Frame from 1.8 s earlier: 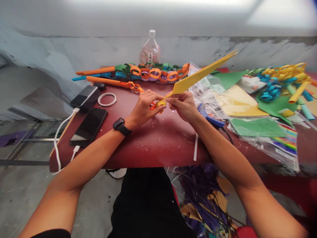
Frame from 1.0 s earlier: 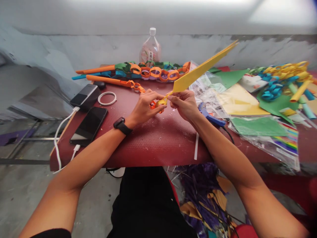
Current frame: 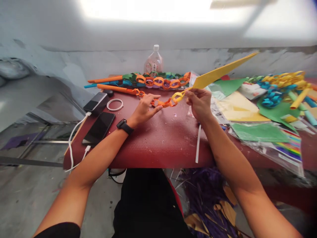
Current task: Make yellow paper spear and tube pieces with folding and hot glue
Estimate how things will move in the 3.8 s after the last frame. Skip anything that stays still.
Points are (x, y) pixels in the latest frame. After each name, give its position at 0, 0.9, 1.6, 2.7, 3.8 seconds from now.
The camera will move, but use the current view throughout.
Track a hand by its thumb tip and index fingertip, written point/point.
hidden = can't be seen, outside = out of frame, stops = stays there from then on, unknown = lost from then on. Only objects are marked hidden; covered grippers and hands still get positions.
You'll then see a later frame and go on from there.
yellow paper spearhead: (218, 73) (220, 73) (213, 75) (212, 74) (237, 76)
orange paper chain with tube handle: (142, 95) (150, 95) (147, 93) (148, 94) (153, 93)
left hand: (163, 108)/(161, 98) (148, 106)/(147, 102) (179, 110)/(176, 93) (169, 105)/(172, 101) (143, 99)/(144, 97)
right hand: (184, 91)/(187, 92) (193, 87)/(199, 90) (185, 89)/(191, 92) (184, 90)/(188, 94) (206, 86)/(213, 88)

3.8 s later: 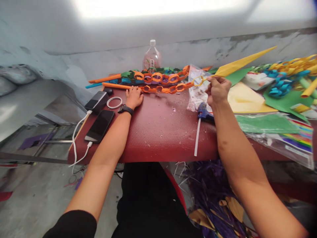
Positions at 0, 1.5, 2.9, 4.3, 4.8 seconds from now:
yellow paper spearhead: (238, 65) (237, 75) (221, 74) (201, 69) (201, 69)
orange paper chain with tube handle: (151, 89) (153, 89) (152, 88) (149, 76) (149, 76)
left hand: (142, 96)/(143, 94) (146, 96)/(143, 94) (141, 90)/(139, 84) (186, 51)/(183, 61) unknown
right hand: (206, 78)/(213, 80) (211, 74)/(217, 83) (215, 74)/(223, 81) (219, 65)/(220, 63) unknown

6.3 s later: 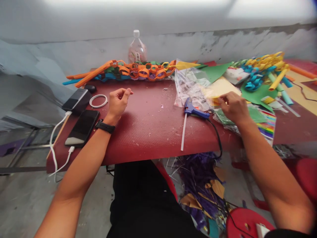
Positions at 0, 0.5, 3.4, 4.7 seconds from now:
yellow paper sheet: (220, 90) (220, 90) (203, 34) (146, 107)
left hand: (133, 88)/(133, 95) (137, 92)/(136, 99) (150, 98)/(136, 69) (151, 146)/(148, 129)
right hand: (218, 100)/(217, 101) (229, 96)/(230, 97) (194, 70)/(184, 68) (160, 122)/(157, 122)

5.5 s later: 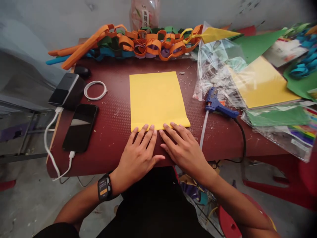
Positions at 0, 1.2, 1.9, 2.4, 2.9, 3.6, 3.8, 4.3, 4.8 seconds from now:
yellow paper sheet: (158, 100) (158, 102) (162, 102) (160, 100) (159, 98) (158, 94) (158, 94) (161, 94) (161, 94)
left hand: (165, 155)/(157, 131) (144, 146)/(137, 130) (145, 141)/(142, 141) (155, 139)/(151, 135) (150, 126)/(150, 128) (150, 122)/(149, 117) (150, 120)/(151, 115) (148, 118)/(152, 115) (149, 119)/(152, 111)
right hand: (163, 143)/(159, 131) (175, 139)/(176, 128) (180, 136)/(182, 128) (175, 131)/(170, 125) (173, 124)/(174, 125) (167, 119)/(164, 109) (167, 119)/(164, 110) (167, 118)/(168, 115) (168, 114)/(165, 110)

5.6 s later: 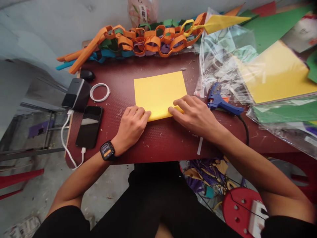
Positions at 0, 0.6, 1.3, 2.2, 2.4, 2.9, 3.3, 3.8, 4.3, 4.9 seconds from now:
yellow paper sheet: (159, 95) (164, 94) (164, 98) (164, 99) (164, 98) (162, 95) (162, 92) (162, 91) (163, 91) (162, 87)
left hand: (146, 117)/(151, 113) (146, 121)/(153, 118) (149, 143)/(148, 129) (153, 135)/(145, 137) (156, 132)/(148, 135) (154, 125)/(152, 128) (152, 118)/(152, 122) (152, 118)/(153, 118) (156, 124)/(155, 118) (149, 110)/(155, 108)
right hand: (174, 113)/(170, 112) (182, 118)/(171, 117) (179, 136)/(182, 126) (187, 126)/(193, 126) (181, 127)/(185, 122) (170, 125)/(173, 121) (173, 118)/(177, 121) (173, 111)/(171, 111) (185, 112)/(190, 114) (176, 105)/(180, 109)

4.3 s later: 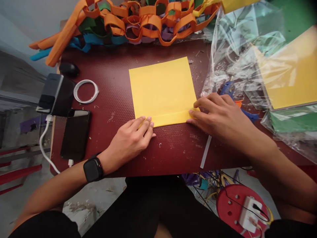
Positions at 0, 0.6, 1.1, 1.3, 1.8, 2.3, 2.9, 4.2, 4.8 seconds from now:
left hand: (153, 132)/(152, 124) (145, 115)/(152, 113) (150, 116)/(151, 108) (150, 116)/(150, 109) (149, 115)/(151, 111) (149, 114)/(151, 108) (148, 114)/(149, 112) (145, 113)/(151, 108) (145, 112)/(150, 108)
right hand: (189, 118)/(194, 119) (179, 110)/(182, 113) (173, 111)/(174, 104) (173, 113)/(171, 100) (175, 111)/(174, 109) (176, 109)/(167, 105) (174, 110)/(169, 107) (175, 108)/(168, 102) (173, 111)/(170, 108)

